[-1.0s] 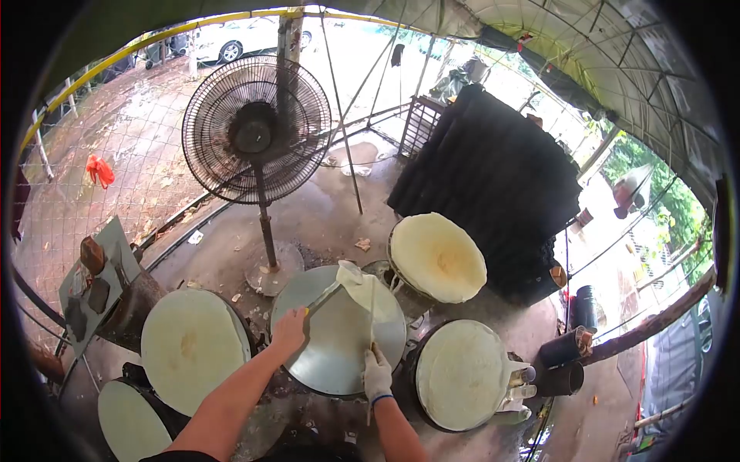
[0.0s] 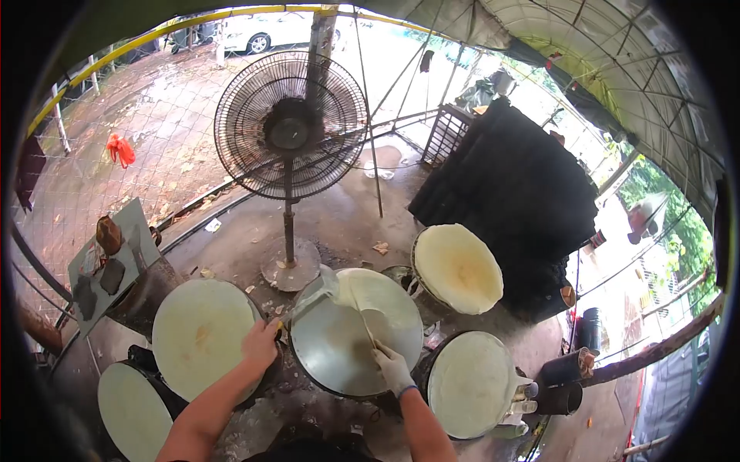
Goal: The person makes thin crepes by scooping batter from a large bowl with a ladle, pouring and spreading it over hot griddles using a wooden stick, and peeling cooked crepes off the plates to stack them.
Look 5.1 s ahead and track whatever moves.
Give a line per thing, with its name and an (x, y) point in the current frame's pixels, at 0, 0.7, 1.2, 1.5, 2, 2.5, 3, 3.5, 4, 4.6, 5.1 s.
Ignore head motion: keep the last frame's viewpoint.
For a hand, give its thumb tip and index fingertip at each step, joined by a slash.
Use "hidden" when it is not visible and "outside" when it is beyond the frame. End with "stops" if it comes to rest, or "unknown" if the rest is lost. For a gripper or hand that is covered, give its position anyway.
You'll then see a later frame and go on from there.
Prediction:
long-handled metal ladle: (301, 307) (294, 290) (252, 347) (231, 394) (246, 422) (260, 437) (209, 460) outside outside outside (316, 460)
flat wooden spreading stick: (369, 331) (359, 326) (382, 336) (371, 356) (412, 326) (390, 370) (313, 408) (345, 414) (376, 418) (400, 411) (409, 369)
left hand: (270, 339)/(275, 320) (289, 346)/(294, 340) (286, 392)/(279, 385) (272, 428)/(264, 421) (286, 452)/(278, 443) outside/(283, 458) outside outside outside outside outside
right hand: (378, 352)/(378, 344) (378, 345)/(374, 338) (389, 336)/(382, 332) (395, 349)/(386, 347) (409, 333)/(401, 332) (410, 373)/(401, 368) (315, 419)/(311, 419) (335, 419)/(333, 416) (374, 435)/(370, 433) (414, 425)/(411, 418) (415, 376)/(419, 362)

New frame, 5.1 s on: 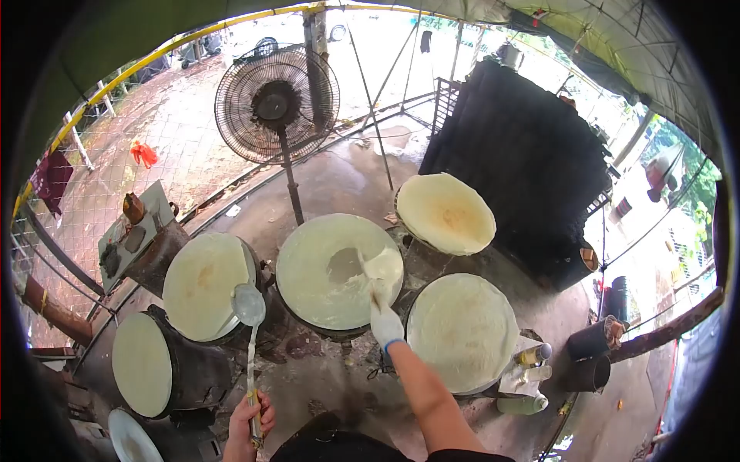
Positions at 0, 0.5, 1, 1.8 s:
long-handled metal ladle: (251, 356) (259, 351) (284, 361) (300, 319)
flat wooden spreading stick: (375, 296) (378, 334) (384, 305) (378, 319)
left hand: (255, 404)/(258, 395) (259, 395)/(261, 389) (285, 393)/(286, 389) (312, 351)/(308, 352)
right hand: (379, 301)/(386, 291) (380, 343)/(384, 332) (380, 306)/(382, 297) (382, 325)/(379, 317)

